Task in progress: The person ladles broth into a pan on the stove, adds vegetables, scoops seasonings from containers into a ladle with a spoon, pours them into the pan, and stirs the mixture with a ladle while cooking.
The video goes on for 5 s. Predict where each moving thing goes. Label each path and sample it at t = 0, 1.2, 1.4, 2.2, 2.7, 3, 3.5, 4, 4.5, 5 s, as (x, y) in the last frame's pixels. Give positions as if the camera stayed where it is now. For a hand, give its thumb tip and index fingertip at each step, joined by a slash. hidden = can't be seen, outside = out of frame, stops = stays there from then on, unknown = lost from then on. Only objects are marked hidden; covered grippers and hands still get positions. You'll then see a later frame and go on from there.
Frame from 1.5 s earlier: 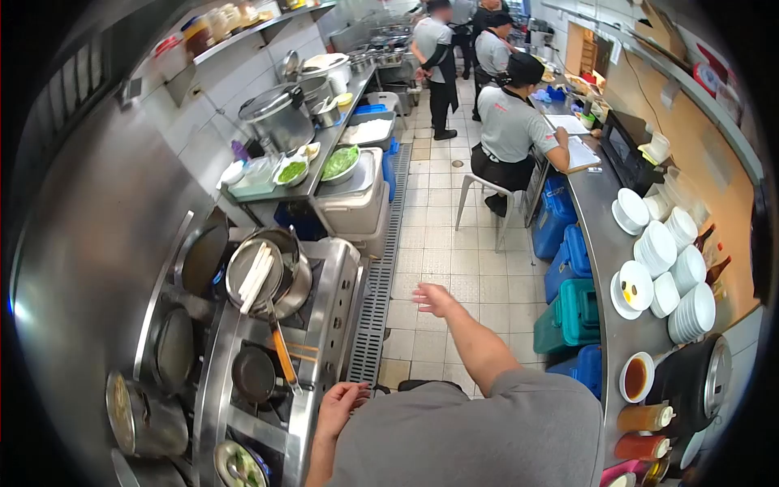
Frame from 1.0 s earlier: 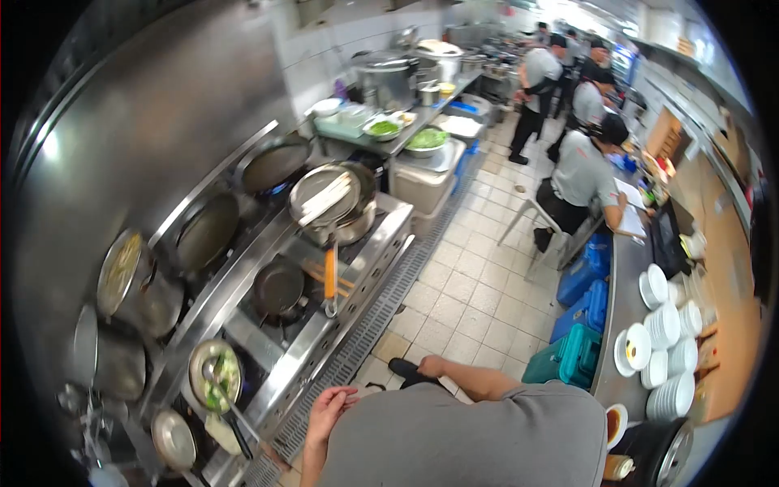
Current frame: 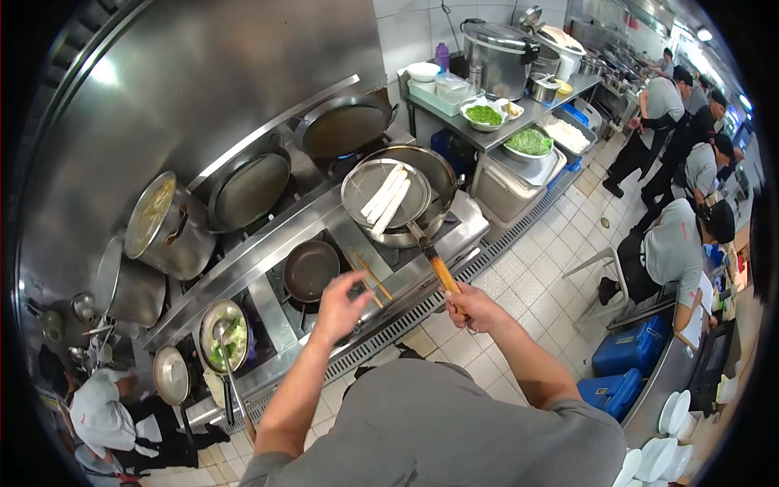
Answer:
mesh strainer with wooden handle: (402, 212) (412, 210) (413, 203) (410, 207) (409, 206) (411, 206) (411, 206) (416, 209) stops
left hand: (371, 293)/(364, 273) (409, 215)/(405, 186) (398, 231)/(404, 215) (370, 202)/(363, 191) (370, 197)/(365, 186) (376, 202)/(365, 194) (391, 219)/(381, 205) (415, 218)/(406, 201) (414, 212)/(406, 204) (409, 194)/(402, 193)
right hand: (448, 288)/(444, 287) (444, 299)/(446, 298) (446, 297)/(446, 295) (445, 298)/(438, 292) (441, 299)/(435, 294) (442, 295)/(436, 291) (443, 296)/(437, 290) (448, 297)/(452, 300) stops

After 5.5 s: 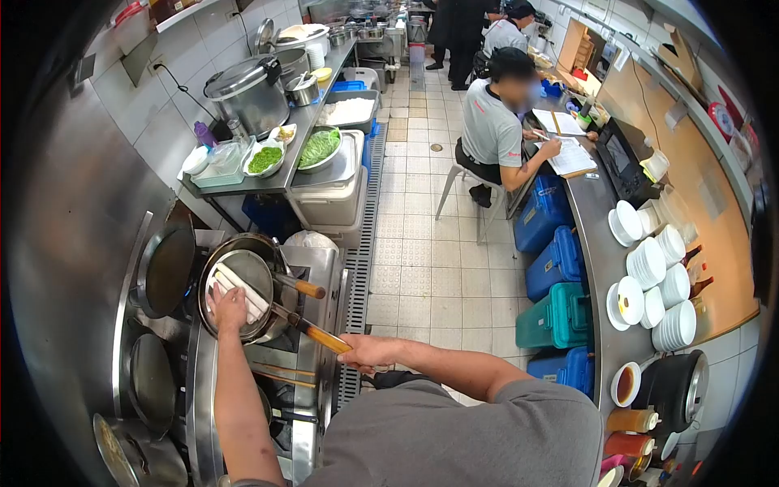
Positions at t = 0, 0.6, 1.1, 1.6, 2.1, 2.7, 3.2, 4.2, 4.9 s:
mesh strainer with wooden handle: (264, 295) (246, 295) (178, 273) stops
bunch of white spring rolls: (239, 292) (224, 296) (167, 272) stops
left hand: (243, 289)/(237, 286) (260, 428)/(255, 424) (309, 474)/(305, 471) outside outside outside outside outside outside
right hand: (339, 355)/(343, 352) (318, 358)/(309, 356) (189, 312)/(196, 315) (252, 384)/(256, 392) (412, 348)/(415, 349) (423, 457)/(424, 451) (405, 461)/(410, 455) outside/(474, 486) outside

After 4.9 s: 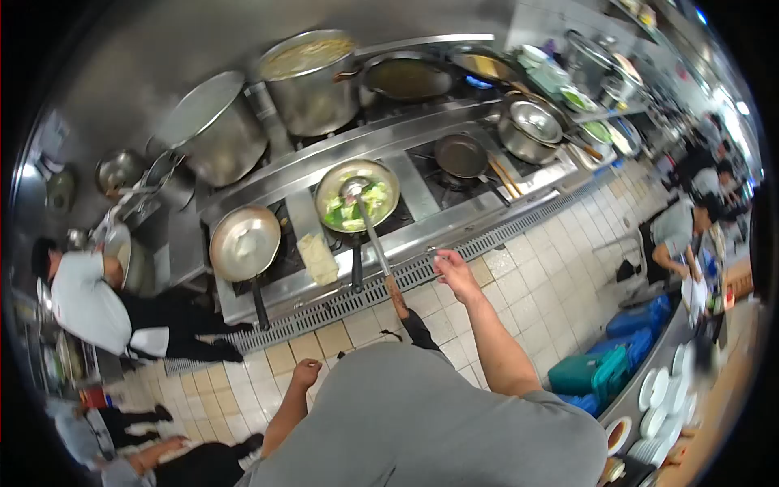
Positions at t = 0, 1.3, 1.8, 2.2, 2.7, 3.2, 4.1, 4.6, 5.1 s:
steel ladle with dark wooden handle: (376, 243) (411, 207) (412, 215) (397, 214) (407, 202) (389, 212) (401, 213) (407, 199) (411, 203)
left hand: (320, 360)/(316, 361) (325, 269)/(319, 257) stops
right hand: (436, 259)/(437, 254) (427, 227)/(426, 212) (417, 229)/(412, 223) (416, 220)/(407, 224) (418, 226)/(413, 209) (407, 233)/(403, 213) (412, 221)/(406, 222) (421, 218)/(414, 208) (429, 222)/(427, 203)

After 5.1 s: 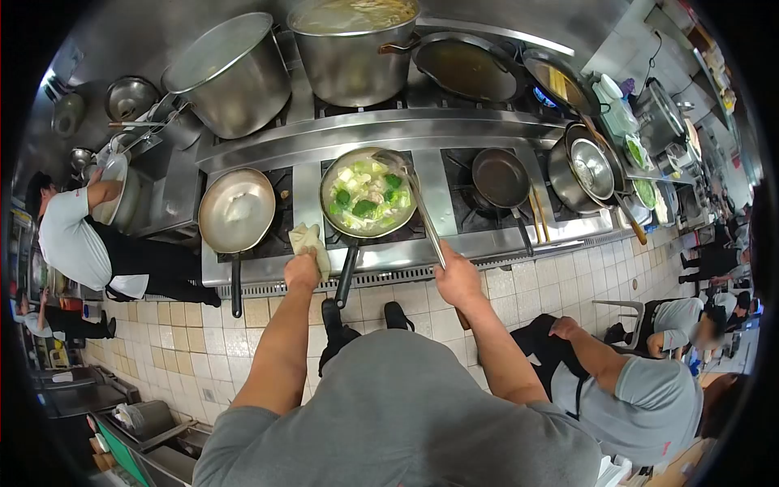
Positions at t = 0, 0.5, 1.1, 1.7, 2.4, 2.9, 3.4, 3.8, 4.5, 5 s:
steel ladle with dark wooden handle: (427, 225) (399, 238) (412, 247) (407, 236) (433, 236) (424, 231) (414, 239) (424, 239) (417, 244) (403, 243)
left hand: (311, 262)/(314, 250) (317, 265)/(316, 251) (312, 263)/(311, 263) (307, 265)/(307, 261) (315, 263)/(314, 253) (325, 273)/(319, 257) (320, 270)/(318, 257) (313, 267)/(313, 252) (316, 271)/(312, 247) (318, 273)/(312, 251)
right hand: (439, 264)/(445, 239) (408, 258)/(405, 255) (425, 281)/(431, 266) (419, 274)/(419, 268) (441, 287)/(444, 259) (452, 299)/(459, 267) (430, 287)/(431, 268) (430, 283)/(433, 263) (428, 266)/(421, 263) (424, 268)/(409, 261)

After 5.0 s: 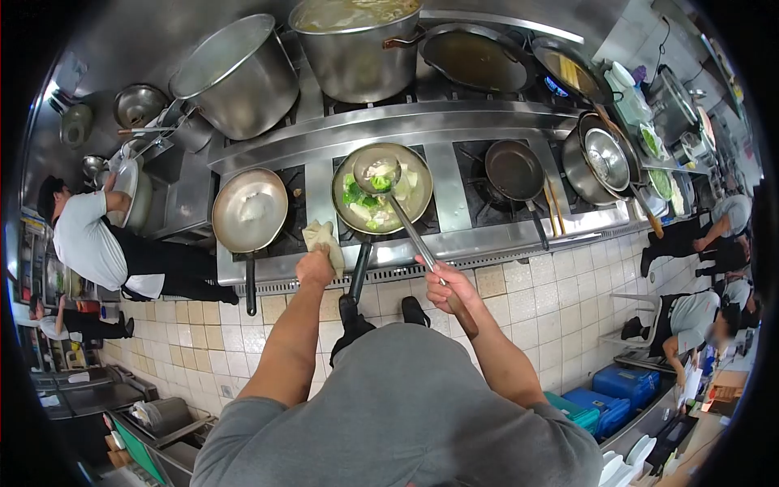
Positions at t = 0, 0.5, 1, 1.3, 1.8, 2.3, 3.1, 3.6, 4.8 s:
steel ladle with dark wooden handle: (415, 239) (426, 235) (440, 222) (437, 229) (460, 211) (455, 218) stops
left hand: (331, 270)/(326, 248) (330, 268)/(327, 247) (326, 264)/(326, 249) (329, 266)/(326, 248) (338, 287)/(327, 261) (321, 375)/(309, 368) (300, 413)/(291, 408) (310, 393)/(307, 386) (320, 245)/(313, 247)
right hand: (435, 265)/(420, 257) (433, 267)/(426, 257) (446, 271)/(446, 252) (440, 274)/(439, 255) (459, 245)/(460, 233) (628, 279)/(620, 277) unknown

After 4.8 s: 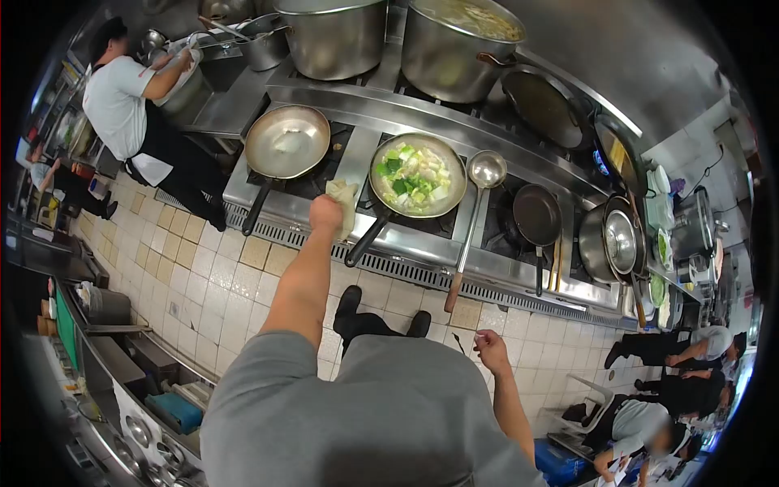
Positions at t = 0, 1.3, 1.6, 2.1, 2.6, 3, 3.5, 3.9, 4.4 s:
steel ladle with dark wooden handle: (470, 231) (494, 227) (504, 227) (507, 229) (507, 228) (502, 235) (485, 238) (482, 240) (472, 241)
pale yellow cloth: (342, 201) (405, 235) (488, 261) (475, 254) (478, 221) (474, 230) (354, 221) (328, 209) (330, 207)
left hand: (340, 201)/(332, 200) (408, 250)/(410, 225) (486, 276)/(494, 256) (473, 265)/(480, 247) (484, 239)/(485, 219) (473, 248)/(477, 230) (354, 248)/(359, 222) (324, 223)/(329, 211) (332, 221)/(330, 215)
right hand: (476, 334)/(476, 331) (498, 279)/(497, 284) (522, 283)/(516, 277) (531, 285)/(525, 276) (531, 285)/(526, 273) (521, 294)/(517, 283) (491, 300)/(484, 296) (488, 304)/(479, 302) (462, 330)/(461, 335)

